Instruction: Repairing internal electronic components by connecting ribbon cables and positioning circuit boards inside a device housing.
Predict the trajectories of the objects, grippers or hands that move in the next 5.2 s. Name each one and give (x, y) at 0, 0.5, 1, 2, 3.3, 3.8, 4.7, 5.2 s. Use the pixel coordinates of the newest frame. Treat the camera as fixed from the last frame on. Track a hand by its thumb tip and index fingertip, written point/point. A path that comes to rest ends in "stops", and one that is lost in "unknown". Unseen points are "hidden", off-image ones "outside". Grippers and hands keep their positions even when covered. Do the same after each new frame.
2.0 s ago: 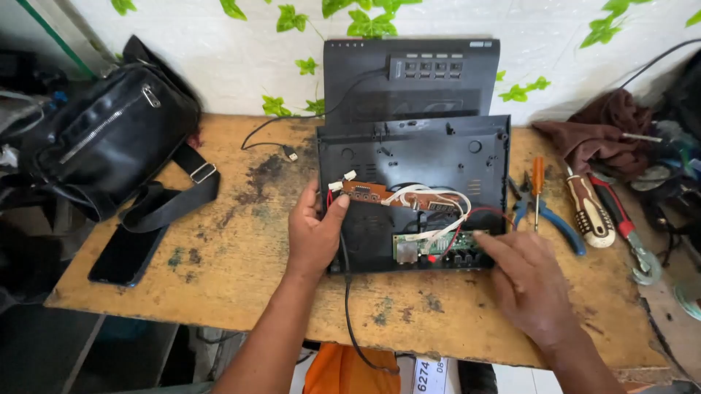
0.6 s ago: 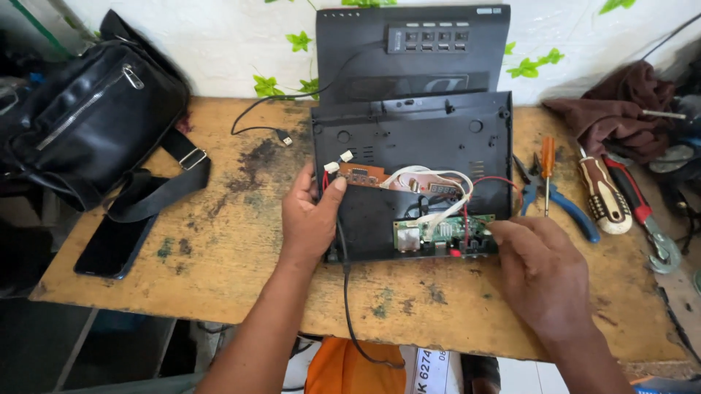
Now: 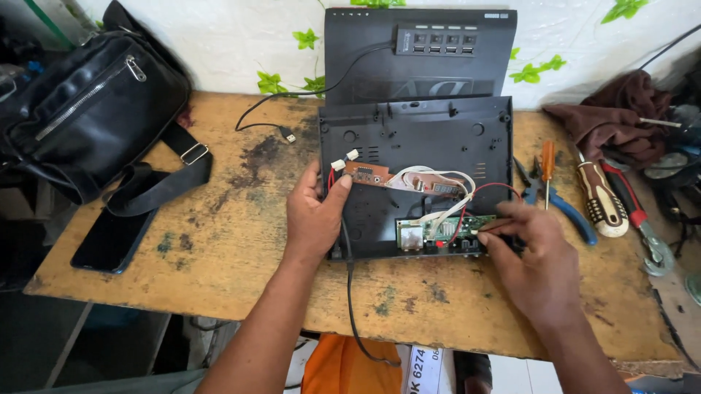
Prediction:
right hand: (486, 237)/(501, 209) (476, 236)/(476, 211) (471, 234)/(479, 215) (472, 231)/(471, 226) (456, 231)/(441, 223) (460, 247)/(440, 229) (462, 243)/(435, 219) (455, 228)/(450, 225)

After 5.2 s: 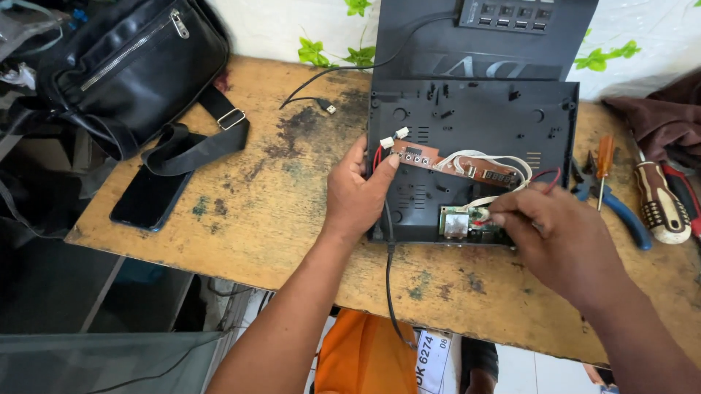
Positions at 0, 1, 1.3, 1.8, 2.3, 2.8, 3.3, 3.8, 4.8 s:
red and black wire with white plug: (550, 172) (550, 172) (550, 172) (550, 172) (550, 172) (550, 172) (550, 172) (558, 173) (563, 177)
right hand: (500, 218)/(494, 214) (480, 211)/(479, 202) (486, 207)/(490, 208) (488, 222)/(484, 206) (500, 221)/(495, 211) (493, 221)/(492, 210) (495, 220)/(492, 203) (552, 251)/(561, 217) (565, 259)/(546, 251)

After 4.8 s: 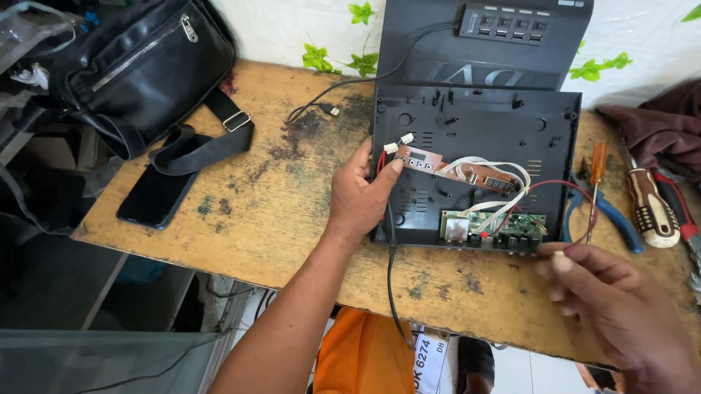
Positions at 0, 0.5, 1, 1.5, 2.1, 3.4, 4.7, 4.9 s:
long brown and green circuit board: (456, 171) (458, 172) (458, 172) (460, 173) (453, 190) (468, 233) (467, 253) (460, 267)
white ribbon cables: (514, 181) (514, 181) (523, 185) (519, 184) (514, 202) (475, 270) (505, 265) (485, 279)
red and black wire with white plug: (559, 183) (565, 173) (563, 173) (554, 182) (568, 180) (585, 308) hidden hidden
left hand: (400, 161)/(396, 135) (398, 162)/(392, 137) (398, 161)/(392, 136) (401, 160)/(396, 137) (381, 152)/(388, 134) stops
right hand: (560, 261)/(542, 254) (524, 234)/(511, 217) (529, 211)/(531, 210) (532, 199)/(536, 199) (527, 224)/(528, 203) (509, 309)/(491, 288) (525, 262)/(513, 248) (511, 285)/(497, 270)

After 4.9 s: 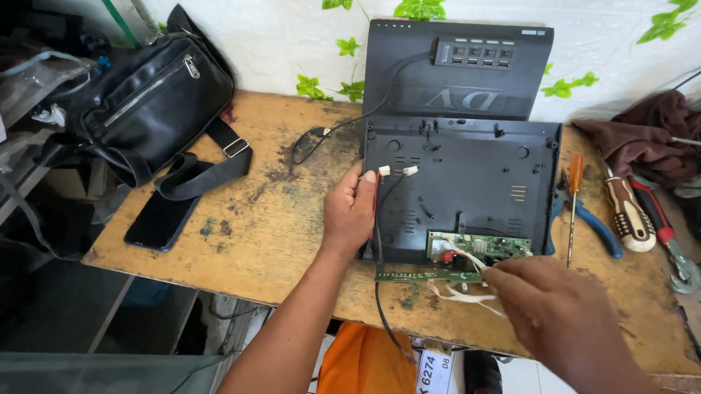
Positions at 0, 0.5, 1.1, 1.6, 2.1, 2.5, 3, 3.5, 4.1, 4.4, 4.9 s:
long brown and green circuit board: (449, 277) (438, 296) (435, 288) (434, 292) (436, 294) (436, 294) (436, 294) (436, 294) (438, 308) (437, 308) (428, 309)
white ribbon cables: (471, 287) (464, 284) (462, 280) (479, 276) (470, 279) (453, 308) (449, 311) (454, 312) (460, 322) (456, 321) (454, 317)
right hand: (496, 292)/(482, 278) (471, 321)/(471, 301) (472, 304)/(468, 284) (477, 333)/(477, 306) (476, 250)/(460, 246) (456, 258)/(458, 250) (452, 249)/(466, 254) (457, 255)/(458, 242) (462, 255)/(466, 251) (468, 257)/(474, 260) (473, 250)/(464, 235)

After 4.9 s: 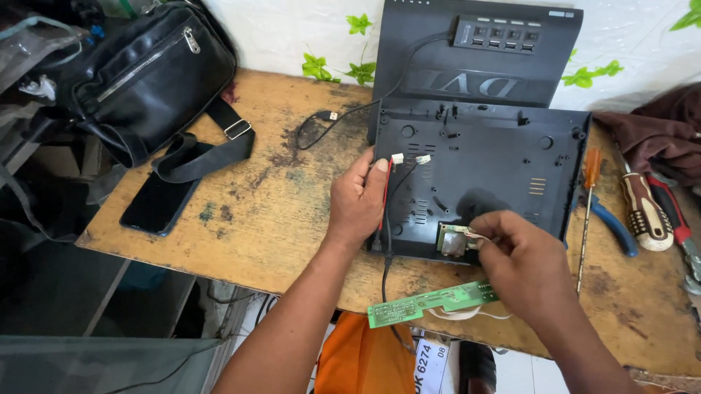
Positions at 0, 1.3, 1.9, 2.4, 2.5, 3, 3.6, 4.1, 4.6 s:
long brown and green circuit board: (436, 303) (445, 319) (446, 334) (448, 333) (447, 333) (444, 331) (452, 333) (458, 332) (460, 332)
white ribbon cables: (462, 313) (496, 303) (498, 312) (506, 306) (507, 304) (504, 299) stops
right hand: (485, 245)/(476, 229) (494, 241)/(496, 241) (496, 250)/(490, 250) (505, 258)/(482, 249) (500, 256)/(481, 250) (499, 250)/(491, 243) (488, 247)/(484, 240) (488, 247)/(486, 246) (490, 247)/(488, 246)

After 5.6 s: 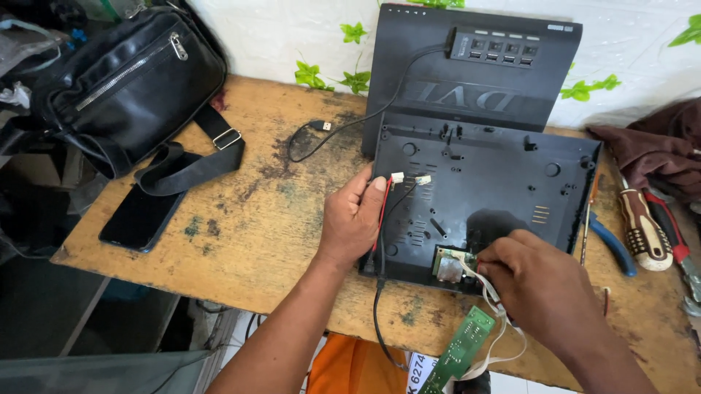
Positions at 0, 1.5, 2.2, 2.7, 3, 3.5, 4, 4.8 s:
right hand: (483, 266)/(483, 266) (481, 265)/(487, 270) (485, 270)/(479, 267) (487, 266)/(479, 263) (492, 259)/(480, 263) (501, 282)/(479, 268) (494, 264)/(487, 270) (488, 266)/(485, 269)

